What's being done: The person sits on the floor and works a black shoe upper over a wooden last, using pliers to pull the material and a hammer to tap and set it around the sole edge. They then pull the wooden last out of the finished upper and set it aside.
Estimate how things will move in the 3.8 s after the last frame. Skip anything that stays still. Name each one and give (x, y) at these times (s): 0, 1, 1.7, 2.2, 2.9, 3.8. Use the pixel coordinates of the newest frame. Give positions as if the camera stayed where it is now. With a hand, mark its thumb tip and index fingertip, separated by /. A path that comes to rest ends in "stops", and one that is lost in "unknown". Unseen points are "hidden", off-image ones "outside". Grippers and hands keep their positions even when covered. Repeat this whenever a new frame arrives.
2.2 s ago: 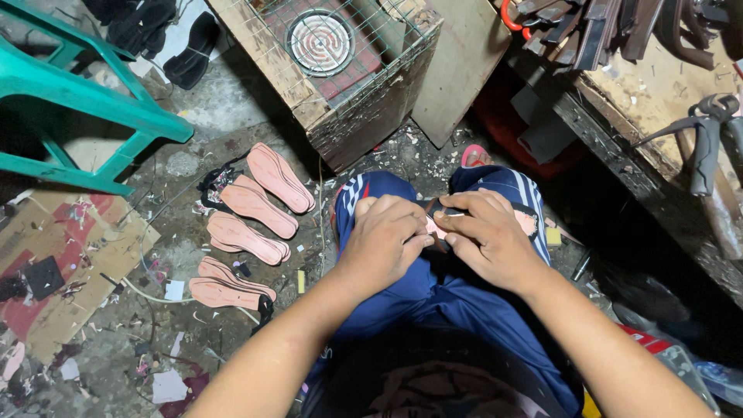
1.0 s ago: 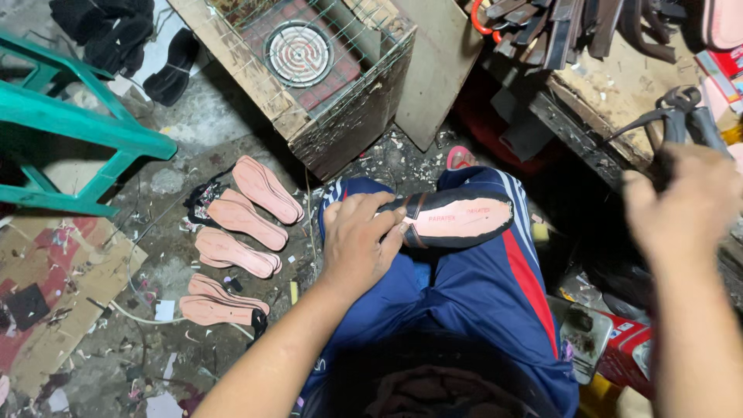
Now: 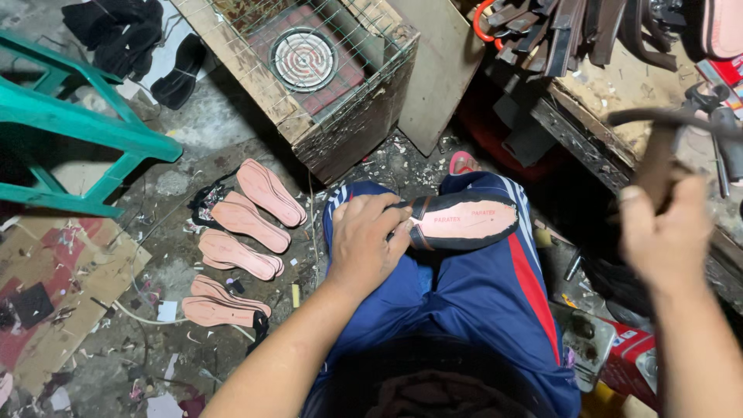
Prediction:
black shoe with brown strap on a last: (430, 223) (429, 226) (442, 226) (445, 234) (352, 197) (366, 217)
wooden-handled hammer: (657, 163) (473, 242) (514, 247) (613, 253) (633, 154) (633, 154)
gray-handled pliers: (720, 130) (720, 130) (720, 130) (720, 130) (697, 118) (403, 300)
left hand: (407, 227)/(407, 213) (425, 255)/(398, 199) (418, 260)/(419, 204) (447, 267)/(435, 210) (362, 206)/(344, 149) (367, 205)/(374, 164)
right hand: (628, 197)/(656, 190) (475, 272)/(477, 230) (511, 275)/(521, 239) (585, 283)/(613, 247) (644, 135)/(668, 142) (423, 314)/(386, 286)

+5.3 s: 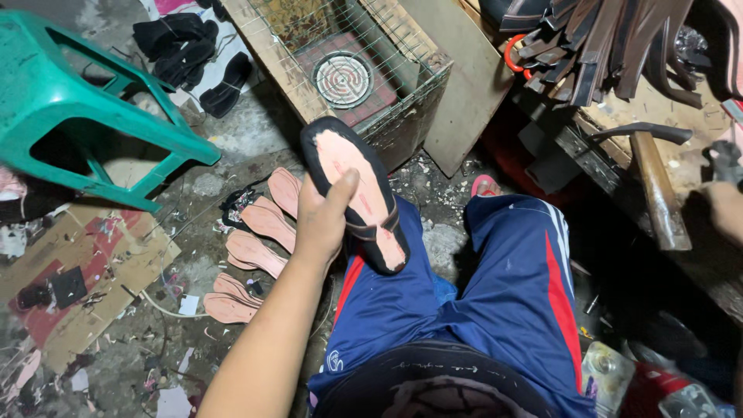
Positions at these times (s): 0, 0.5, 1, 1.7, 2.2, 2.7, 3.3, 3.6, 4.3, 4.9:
black shoe with brown strap on a last: (355, 195) (403, 224) (463, 211) outside outside outside outside outside hidden hidden
gray-handled pliers: (727, 172) (713, 184) stops
bare wooden shoe last: hidden hidden hidden hidden hidden outside outside outside (466, 176) (458, 236)
left hand: (351, 175)/(353, 158) (349, 173)/(393, 167) (433, 182)/(495, 196) (387, 220)/(383, 201) (391, 223)/(389, 210) (388, 222)/(387, 209) (395, 215)/(394, 203) (395, 215)/(392, 199) (442, 234)/(440, 168) (428, 256)/(444, 205)
right hand: (681, 167)/(706, 164) (537, 237)/(515, 233) (456, 321)/(492, 260) outside outside outside outside outside (490, 310)/(485, 281) (703, 108)/outside

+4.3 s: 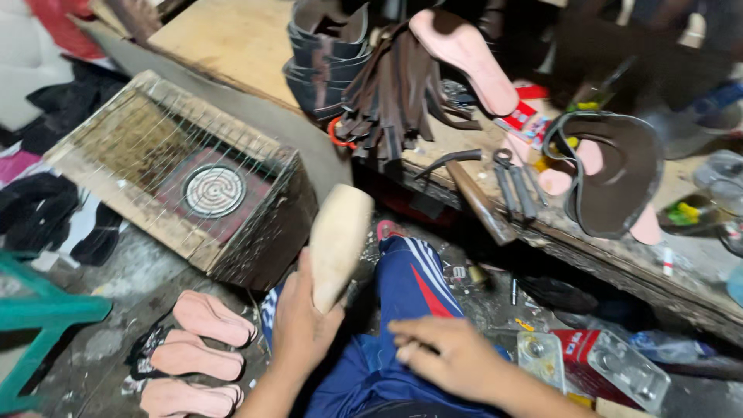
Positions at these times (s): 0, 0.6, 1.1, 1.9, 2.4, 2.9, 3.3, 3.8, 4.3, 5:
bare wooden shoe last: (337, 244) (358, 296) (361, 294) (363, 295) (363, 294) (367, 299) (360, 309) (350, 301) (354, 300) (338, 297)
single pink insole: (467, 60) (467, 60) (460, 66) (454, 67) (448, 69) (375, 274) (350, 291) (346, 288) (349, 288) (336, 322)
stack of pink insoles: (467, 64) (467, 64) (457, 68) (452, 70) (454, 69) (450, 102) stops
left hand: (340, 301)/(312, 246) (342, 325)/(337, 272) (349, 323)/(336, 278) (349, 322)/(337, 277) (353, 330)/(338, 277) (349, 339)/(322, 281) (338, 331)/(321, 285) (333, 330)/(315, 282) (327, 305)/(313, 282) (280, 356)/(280, 321)
right hand: (407, 354)/(395, 328) (490, 126)/(511, 104) (488, 111)/(504, 91) (463, 106)/(476, 102) (456, 104)/(458, 83) (365, 306)/(357, 306) (366, 328)/(356, 286) (364, 317)/(343, 282) (356, 320)/(339, 288) (416, 302)/(418, 285)

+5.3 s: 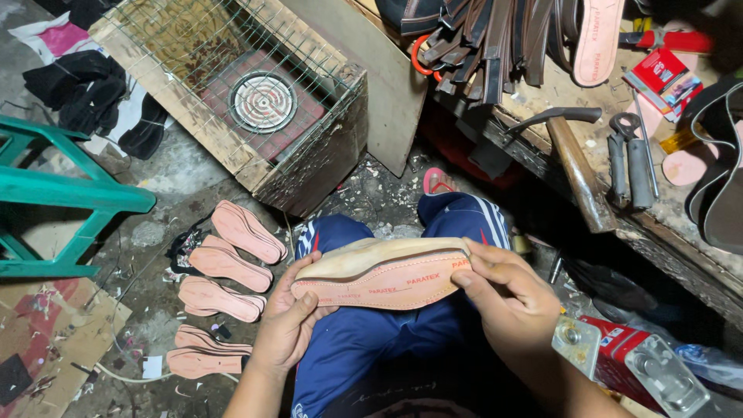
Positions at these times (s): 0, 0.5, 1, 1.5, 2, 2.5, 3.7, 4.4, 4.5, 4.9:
wooden-handled hammer: (577, 168) (577, 168) (577, 168) (577, 168) (577, 168) (577, 168) (586, 154) (410, 273) (405, 271) (421, 296)
bare wooden shoe last: (383, 251) (393, 234) (402, 230) (417, 258) (432, 250) (431, 253) (411, 252) (409, 253) stops
single pink insole: (385, 282) (398, 252) (407, 252) (420, 247) (427, 240) (424, 244) (415, 240) stops
left hand: (313, 291)/(316, 257) (340, 258)/(333, 239) (348, 256)/(344, 237) (367, 256)/(337, 235) (371, 254)/(344, 230) (371, 254)/(344, 231) (360, 246)/(342, 227) (363, 248)/(349, 224) stops
right hand: (463, 281)/(467, 266) (518, 224)/(523, 214) (549, 89)/(557, 83) (575, 66)/(571, 68) (361, 249)/(358, 243) (352, 252)/(353, 246) (581, 188)/(613, 148) (424, 299)/(422, 259) (416, 296)/(415, 260) (407, 299)/(402, 268)

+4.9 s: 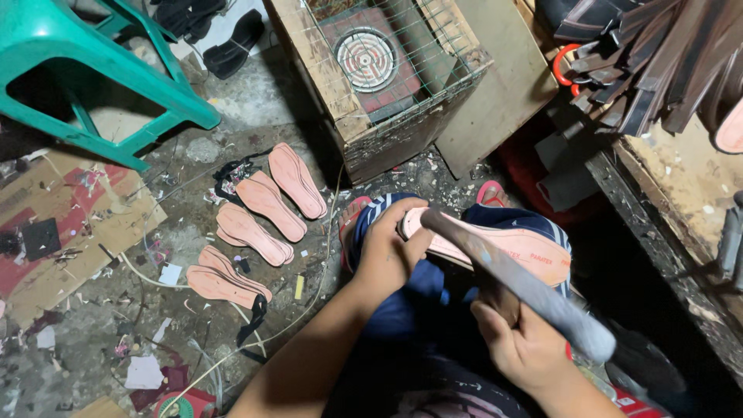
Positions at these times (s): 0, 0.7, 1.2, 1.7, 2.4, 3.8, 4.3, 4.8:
wooden-handled hammer: (502, 297) (538, 242) (695, 217) (702, 228) (702, 228) (702, 228) (702, 228) (690, 215)
bare wooden shoe last: (470, 258) (470, 262) (482, 262) (444, 192) (417, 201) (434, 252) (373, 215) (343, 186)
single pink insole: (488, 244) (477, 245) (487, 241) (440, 259) (420, 260) hidden (394, 261) (374, 223)
left hand: (428, 233)/(426, 207) (428, 231)/(419, 204) (476, 282)/(516, 227) (422, 146)/(463, 164) (393, 161)/(431, 171) (417, 193)/(420, 179) (339, 172)/(355, 172) (279, 156)/(303, 147)
right hand: (468, 295)/(472, 265) (521, 279)/(537, 257) (678, 243)/(721, 227) (507, 282)/(498, 261) (603, 228)/(625, 213) (474, 359)/(459, 273) (451, 350)/(439, 275) (658, 239)/(706, 225)

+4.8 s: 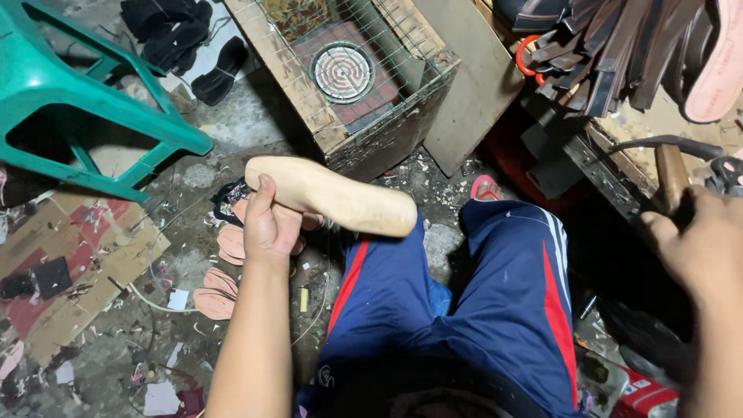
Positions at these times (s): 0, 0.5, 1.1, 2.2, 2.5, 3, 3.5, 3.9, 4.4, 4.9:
wooden-handled hammer: (674, 188) (538, 228) (528, 233) hidden hidden hidden (556, 292) (535, 349) (551, 369) (551, 369)
bare wooden shoe last: (331, 196) (337, 220) (328, 206) (361, 258) (362, 261) (386, 258) (417, 269) (448, 293) (467, 301) (445, 250)
single pink insole: (365, 230) (334, 187) hidden hidden hidden hidden (429, 197) (471, 233) (500, 266) (447, 243)
left hand: (264, 174)/(288, 163) (260, 196)/(271, 169) (265, 173)/(273, 160) (344, 190)/(349, 189) (347, 194)/(352, 191) (386, 210)/(385, 181) (440, 237)/(435, 211) (483, 277)/(465, 241) (475, 317)/(485, 260) (474, 296)/(495, 249)
right hand: (649, 216)/(693, 197) (538, 272)/(552, 224) (516, 272)/(538, 229) (589, 353)/(584, 331) (588, 347)/(585, 325) (588, 318)/(588, 299) (559, 331)/(572, 292) (533, 335)/(551, 279) (538, 296)/(543, 226) (516, 280)/(526, 233)

